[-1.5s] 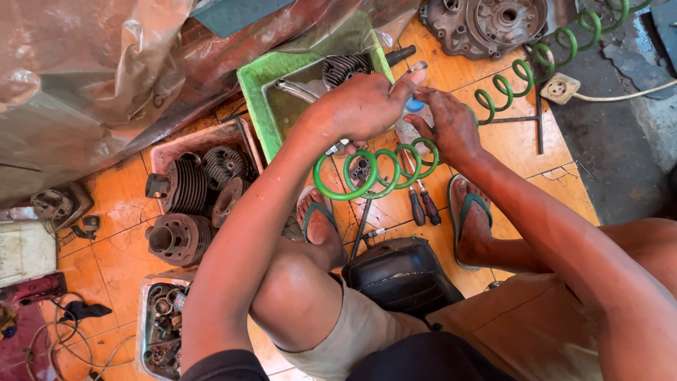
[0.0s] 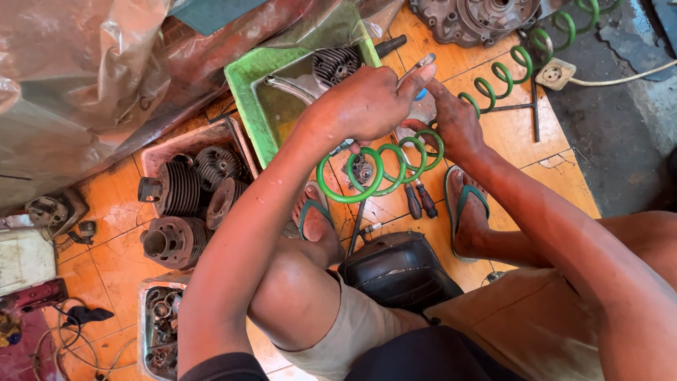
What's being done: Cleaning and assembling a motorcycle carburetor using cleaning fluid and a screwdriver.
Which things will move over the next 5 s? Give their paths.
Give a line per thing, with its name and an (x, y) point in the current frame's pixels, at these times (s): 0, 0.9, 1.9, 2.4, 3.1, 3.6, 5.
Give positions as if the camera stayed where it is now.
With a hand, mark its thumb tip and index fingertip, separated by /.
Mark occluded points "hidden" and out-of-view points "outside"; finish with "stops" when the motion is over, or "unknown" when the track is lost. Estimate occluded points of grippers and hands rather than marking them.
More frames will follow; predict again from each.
plastic bottle with blue cap: (421, 111) (425, 110) (445, 107) (429, 107) (443, 100) (581, 44) (545, 167)
air blow gun with green coiled hose: (376, 114) (334, 104) (436, 201) (450, 186) (456, 189) (452, 164) (461, 165)
left hand: (425, 69)/(379, 130) (368, 39)/(356, 100) (418, 171)/(426, 180) (447, 164)/(442, 176) (457, 171)/(441, 179) (435, 151)/(438, 164) (355, 192)/(358, 201)
right hand: (409, 128)/(424, 82) (422, 119)/(435, 84) (440, 120)/(473, 79) (417, 123)/(446, 83) (434, 97)/(470, 52) outside (581, 177)/(640, 96)

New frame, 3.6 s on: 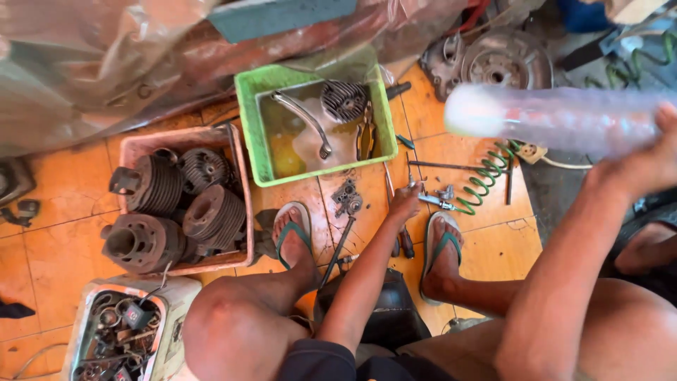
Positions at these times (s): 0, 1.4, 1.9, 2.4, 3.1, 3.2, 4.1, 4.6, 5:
plastic bottle with blue cap: (561, 119) (520, 215) (496, 269) (474, 319) (487, 168) (443, 264) (407, 187) (398, 164) (402, 149)
metal carburetor body: (347, 198) (347, 198) (347, 198) (347, 201) (354, 209) (355, 209) (299, 100) (303, 103) (307, 96)
left hand: (420, 182)/(419, 195) (336, 207)/(336, 216) (353, 208)/(336, 206) (360, 212)/(341, 202) (374, 222)/(353, 194) (371, 220)/(354, 195) (293, 65)/(306, 81) (287, 68)/(311, 87) (306, 83)/(302, 75)
right hand: (651, 112)/(659, 121) (549, 228)/(603, 171) unknown

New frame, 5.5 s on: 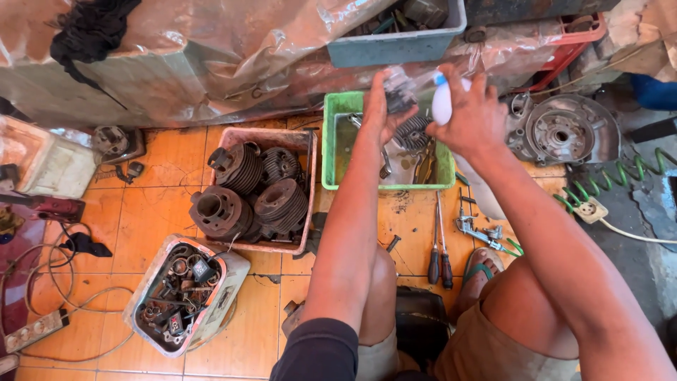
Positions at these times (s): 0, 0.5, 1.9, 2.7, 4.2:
plastic bottle with blue cap: (471, 159) (493, 162) (549, 137) (523, 170) (449, 182)
metal carburetor body: (399, 91) (393, 87) (406, 127) (399, 127) (390, 126)
left hand: (387, 72)/(397, 79) (366, 71)/(393, 71) (413, 147)/(400, 101) (395, 108)/(386, 118) (375, 106)/(391, 116)
right hand: (435, 129)/(441, 70) (425, 152)/(423, 81) (457, 140)/(441, 119) (446, 163)/(433, 133) (424, 175)/(414, 128)

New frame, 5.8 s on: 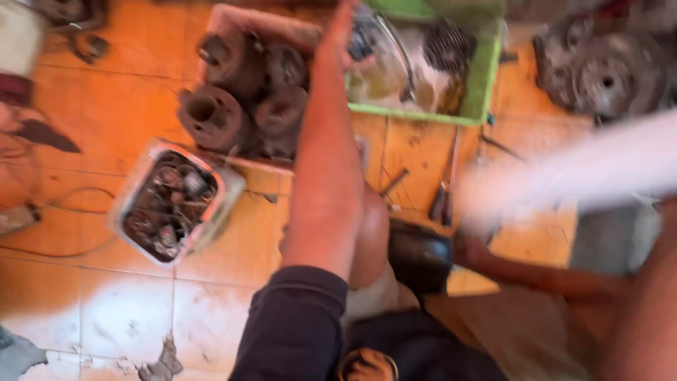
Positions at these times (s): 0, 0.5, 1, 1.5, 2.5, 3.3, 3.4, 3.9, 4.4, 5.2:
plastic bottle with blue cap: (577, 175) (597, 174) (585, 148) (550, 165) (598, 141) (507, 170) (507, 177) (502, 181) (545, 159) (574, 141)
metal carburetor body: (360, 37) (362, 49) (410, 79) (461, 72) (450, 70) (430, 119) (426, 119) (421, 117) (424, 115) (428, 111)
left hand: outside/(363, 14) (376, 25)/(353, 24) (435, 64)/(396, 41) (466, 101)/(471, 40) (434, 34)/(437, 47) (404, 110)/(430, 111) (401, 110)/(426, 109) (397, 109)/(420, 108) (403, 109)/(420, 109) (441, 123)/(415, 99)
right hand: (649, 204)/outside (650, 203)/outside outside (602, 140)/outside (518, 153)/(514, 94) (471, 163)/(470, 111) (466, 166)/(468, 115) (456, 177)/(468, 141) (460, 160)/(464, 124) (481, 149)/(474, 115)

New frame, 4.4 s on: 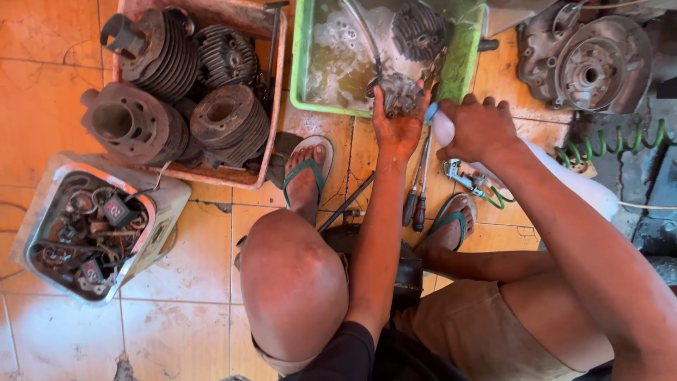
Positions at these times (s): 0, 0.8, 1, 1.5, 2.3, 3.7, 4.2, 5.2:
plastic bottle with blue cap: (529, 164) (564, 150) (574, 138) (566, 149) (483, 163) (570, 125) (531, 150) (555, 123)
metal carburetor body: (400, 94) (405, 94) (409, 97) (392, 92) (393, 95) (385, 103) (391, 101) (393, 103)
left hand: (375, 85)/(395, 85) (420, 109)/(391, 77) (420, 114)/(397, 74) (371, 84)/(385, 77) (371, 87)/(389, 85) (362, 98)/(379, 89) (368, 94)/(387, 87) (369, 98)/(393, 91)
right hand: (437, 155)/(445, 109) (462, 145)/(458, 101) (465, 140)/(458, 97) (461, 151)/(455, 104) (442, 146)/(435, 93) (636, 80)/(655, 51) (457, 149)/(450, 99) (460, 142)/(451, 98)

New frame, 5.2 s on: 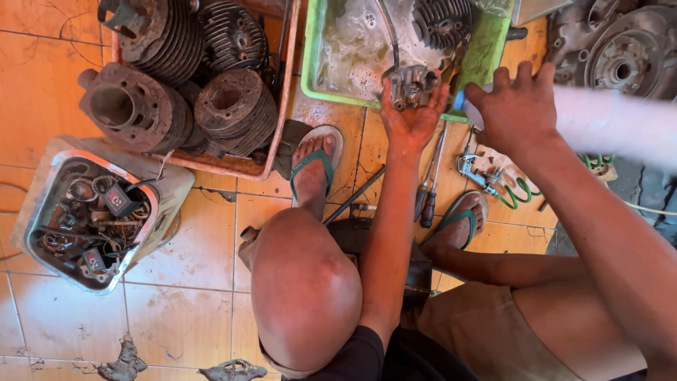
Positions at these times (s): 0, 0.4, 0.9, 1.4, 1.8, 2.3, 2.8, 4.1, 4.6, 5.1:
plastic bottle with blue cap: (587, 119) (589, 119) (597, 106) (601, 108) (602, 108) (593, 114) (590, 107) (584, 101) (586, 110) (583, 99)
metal carburetor body: (410, 86) (415, 84) (423, 76) (422, 76) (413, 79) (416, 78) (417, 78) (409, 75) (409, 75) (408, 85)
left hand: (386, 79)/(412, 71) (401, 78)/(419, 71) (445, 90)/(406, 66) (435, 91)/(405, 71) (390, 79)/(414, 72) (389, 81)/(421, 80) (401, 86)/(411, 79) (389, 80)/(417, 71) (393, 79)/(408, 73) (428, 94)/(385, 91)
right hand: (480, 132)/(475, 84) (488, 129)/(482, 81) (501, 118)/(492, 64) (499, 122)/(495, 69) (507, 123)/(497, 70) (498, 129)/(487, 73) (501, 127)/(490, 75) (502, 122)/(491, 77) (500, 126)/(489, 76) (502, 119)/(493, 76)

